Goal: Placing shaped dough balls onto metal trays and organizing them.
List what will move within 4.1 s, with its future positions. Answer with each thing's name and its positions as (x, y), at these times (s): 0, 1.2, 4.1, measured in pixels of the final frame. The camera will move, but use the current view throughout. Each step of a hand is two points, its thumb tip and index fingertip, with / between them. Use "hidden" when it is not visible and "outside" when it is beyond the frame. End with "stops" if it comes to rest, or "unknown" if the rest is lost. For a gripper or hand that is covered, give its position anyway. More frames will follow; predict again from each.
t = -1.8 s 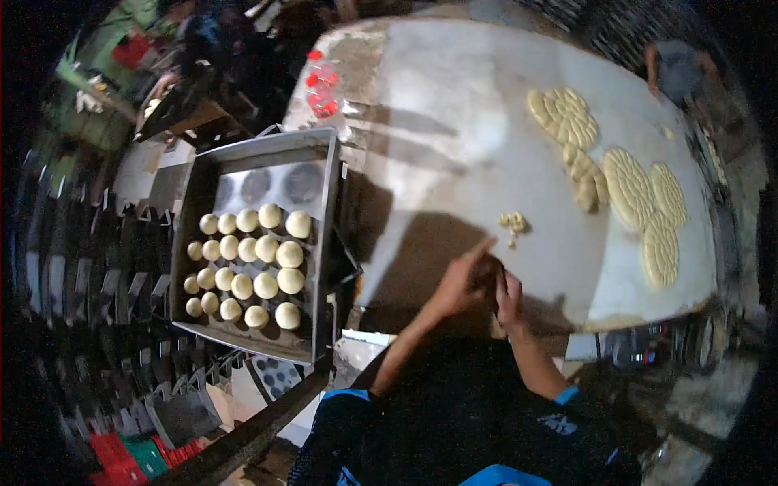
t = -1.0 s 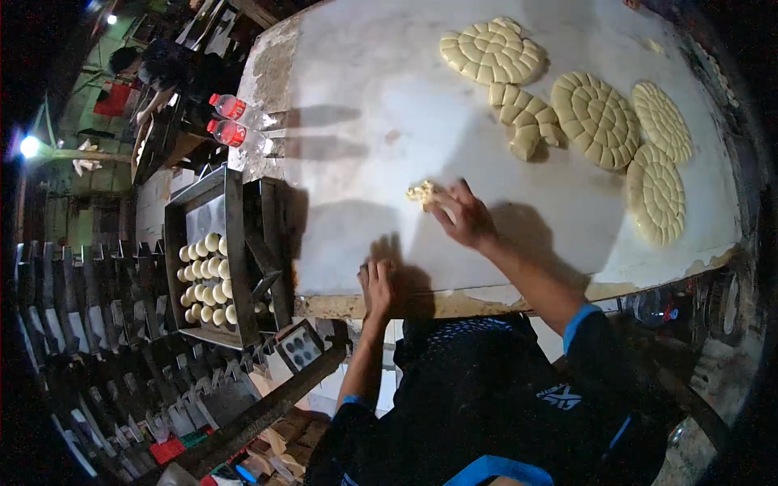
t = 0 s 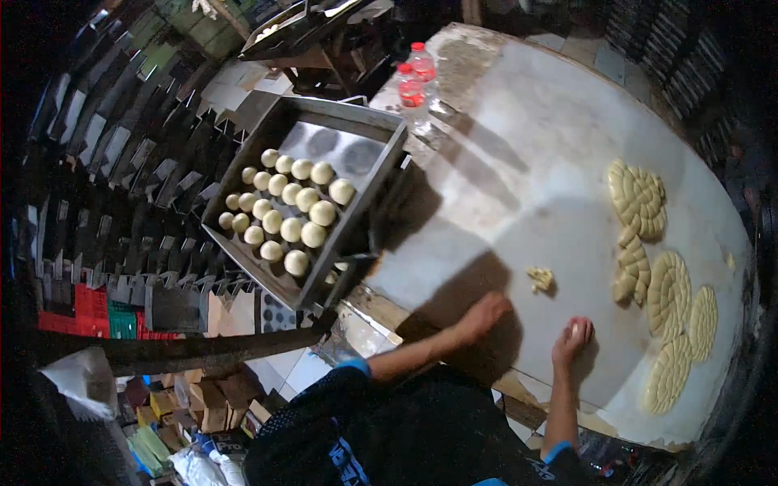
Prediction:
dough ball: (496, 309) hidden (249, 159)
dough ball: (576, 330) (353, 175) (353, 175)
left hand: (491, 327)/(508, 302) (531, 340)/(540, 331) (466, 310)/(477, 299)
right hand: (576, 325)/(579, 322) (574, 327)/(576, 328) (593, 326)/(596, 323)

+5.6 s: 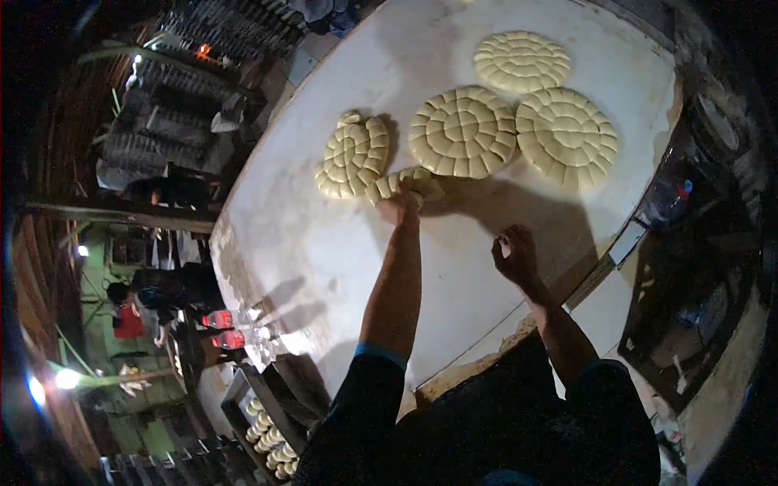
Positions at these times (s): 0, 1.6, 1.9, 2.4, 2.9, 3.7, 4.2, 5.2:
dough ball: (396, 202) (356, 373) (398, 366) (384, 377) (248, 392) hidden hidden hidden
dough ball: hidden (495, 248) (498, 270) (490, 243) (255, 370) hidden hidden hidden
dough ball: hidden hidden hidden hidden hidden hidden (432, 234) (368, 380)
strip of cut dough pieces: (406, 185) (414, 180) (414, 180) (414, 180) (414, 180) (414, 180) (417, 201) (401, 201)
left hand: (402, 184)/(394, 192) (370, 357)/(359, 349) (408, 357)/(403, 350) (402, 370)/(386, 354) (260, 383)/(248, 375) (443, 212)/(433, 215) (436, 223)/(418, 225) (369, 363)/(362, 355)
right hand: (502, 242)/(506, 240) (477, 250)/(475, 246) (484, 275)/(487, 271) (476, 256)/(482, 245) (248, 392)/(237, 382) (511, 249)/(513, 249) (502, 238)/(505, 236) (509, 287)/(513, 273)

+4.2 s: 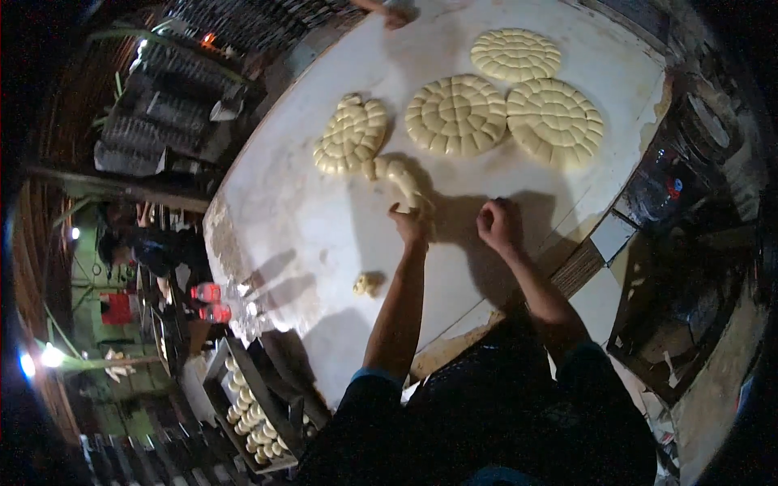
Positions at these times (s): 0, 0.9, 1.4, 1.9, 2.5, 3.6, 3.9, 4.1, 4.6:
dough ball: (413, 213) (347, 364) (360, 354) (340, 356) (249, 418) hidden hidden hidden hidden
dough ball: hidden (507, 264) (492, 234) (476, 204) (438, 231) hidden hidden hidden hidden
dough ball: hidden hidden hidden hidden hidden hidden (404, 174) (418, 213) (379, 320)
strip of cut dough pieces: (399, 177) (382, 177) (382, 177) (382, 177) (382, 177) (382, 177) (389, 166) (376, 168) (376, 168)
left hand: (417, 201)/(399, 205) (351, 344)/(344, 337) (376, 348)/(369, 342) (353, 336)/(344, 329) (265, 417)/(249, 403) (402, 237)/(394, 232) (409, 169)/(393, 179) (422, 211)/(403, 208) (372, 319)/(362, 314)
right hand: (484, 212)/(487, 210) (492, 261)/(496, 246) (475, 239)/(475, 234) (467, 206)/(468, 203) (438, 218)/(439, 220) (477, 229)/(478, 224) (491, 220)/(493, 216) (483, 218)/(487, 216) (404, 301)/(413, 288)

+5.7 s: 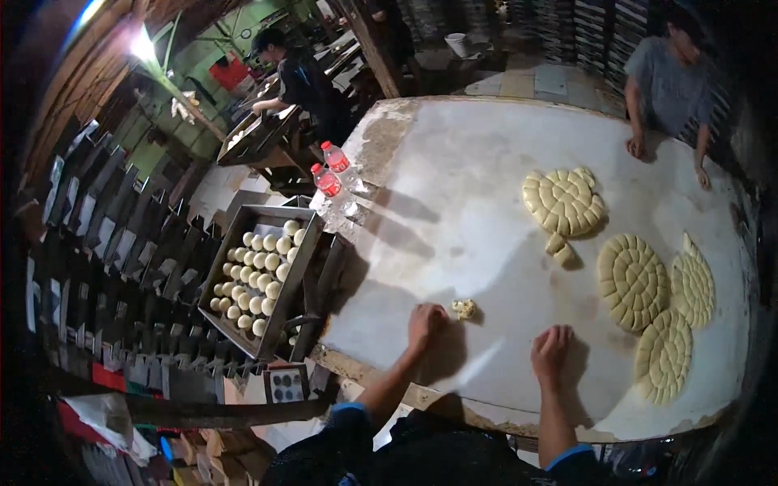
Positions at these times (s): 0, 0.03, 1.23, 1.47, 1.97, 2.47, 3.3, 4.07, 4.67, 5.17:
dough ball: (429, 322) (431, 331) (260, 260) hidden hidden hidden hidden hidden hidden (228, 236)
dough ball: (547, 346) (543, 352) (290, 225) stops
dough ball: hidden hidden hidden hidden (552, 246) (539, 269) (374, 350) (418, 313) (433, 321) (264, 249)
dough ball: hidden hidden hidden hidden (563, 258) (551, 274) (532, 405) (554, 341) (566, 336) (503, 297)
left hand: (429, 320)/(430, 313) (434, 329)/(436, 321) (244, 250)/(244, 240) (237, 230)/(228, 211) (500, 262)/(503, 252) (531, 252)/(537, 257) (367, 359)/(368, 345) (428, 312)/(428, 309) (441, 323)/(446, 308) (271, 266)/(273, 240)
right hand: (545, 341)/(547, 340) (543, 346)/(545, 345) (269, 237)/(266, 222) (278, 235)/(278, 226) (538, 352)/(542, 352) (565, 366)/(575, 361) (543, 397)/(551, 396) (548, 335)/(553, 333) (569, 327)/(572, 326) (506, 286)/(507, 285)

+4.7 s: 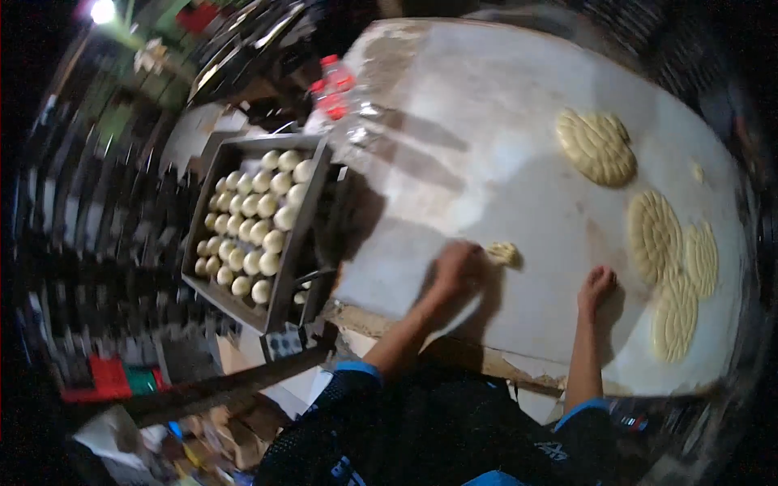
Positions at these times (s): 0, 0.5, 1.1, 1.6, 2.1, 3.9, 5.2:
dough ball: (464, 265) (259, 196) (240, 166) stops
dough ball: (596, 282) (552, 241) (252, 167) stops
dough ball: hidden hidden hidden hidden (526, 128) (413, 265) (396, 265)
dough ball: hidden hidden hidden hidden hidden (583, 306) (511, 267)
small clump of dough scraps: (501, 253) (501, 253) (501, 253) (501, 253) (501, 253) (501, 253) (485, 246)
left hand: (471, 266)/(477, 250) (265, 216)/(265, 183) (229, 155)/(221, 130) (541, 158)/(539, 161) (537, 132)/(528, 126) (425, 262)/(422, 259) (438, 259)/(440, 247)
right hand: (598, 272)/(601, 272) (550, 228)/(547, 226) (308, 161)/(312, 156) (581, 312)/(585, 306) (599, 325)/(603, 328) (579, 298)/(583, 296) (498, 249)/(503, 248)

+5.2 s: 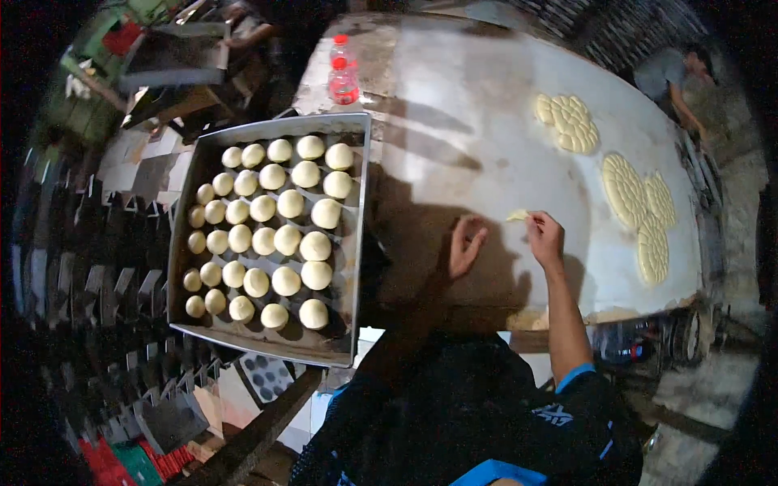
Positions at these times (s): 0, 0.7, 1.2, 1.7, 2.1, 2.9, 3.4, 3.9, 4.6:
dough ball: (467, 241) (549, 264) (491, 245) (478, 237) (447, 260) (485, 265) (208, 161) (216, 162) (216, 162)
dough ball: (541, 231) (568, 269) (540, 224) (589, 261) (587, 265) (570, 248) (530, 213) (384, 241) (578, 252)
small clump of dough scraps: (518, 216) (565, 258) (496, 199) stops
left hand: (486, 233)/(482, 222) (563, 266)/(564, 258) (502, 238)/(482, 212) (486, 236)/(484, 226) (463, 258)/(462, 248) (485, 272)/(492, 258) (218, 169)/(212, 151) (325, 268)/(320, 224) (520, 221)/(513, 201)
right hand: (528, 217)/(529, 217) (565, 257)/(564, 263) (530, 214)/(530, 215) (580, 261)/(585, 257) (576, 265)/(579, 261) (567, 245)/(568, 241) (533, 198)/(520, 205) (390, 236)/(369, 203) (571, 250)/(572, 250)

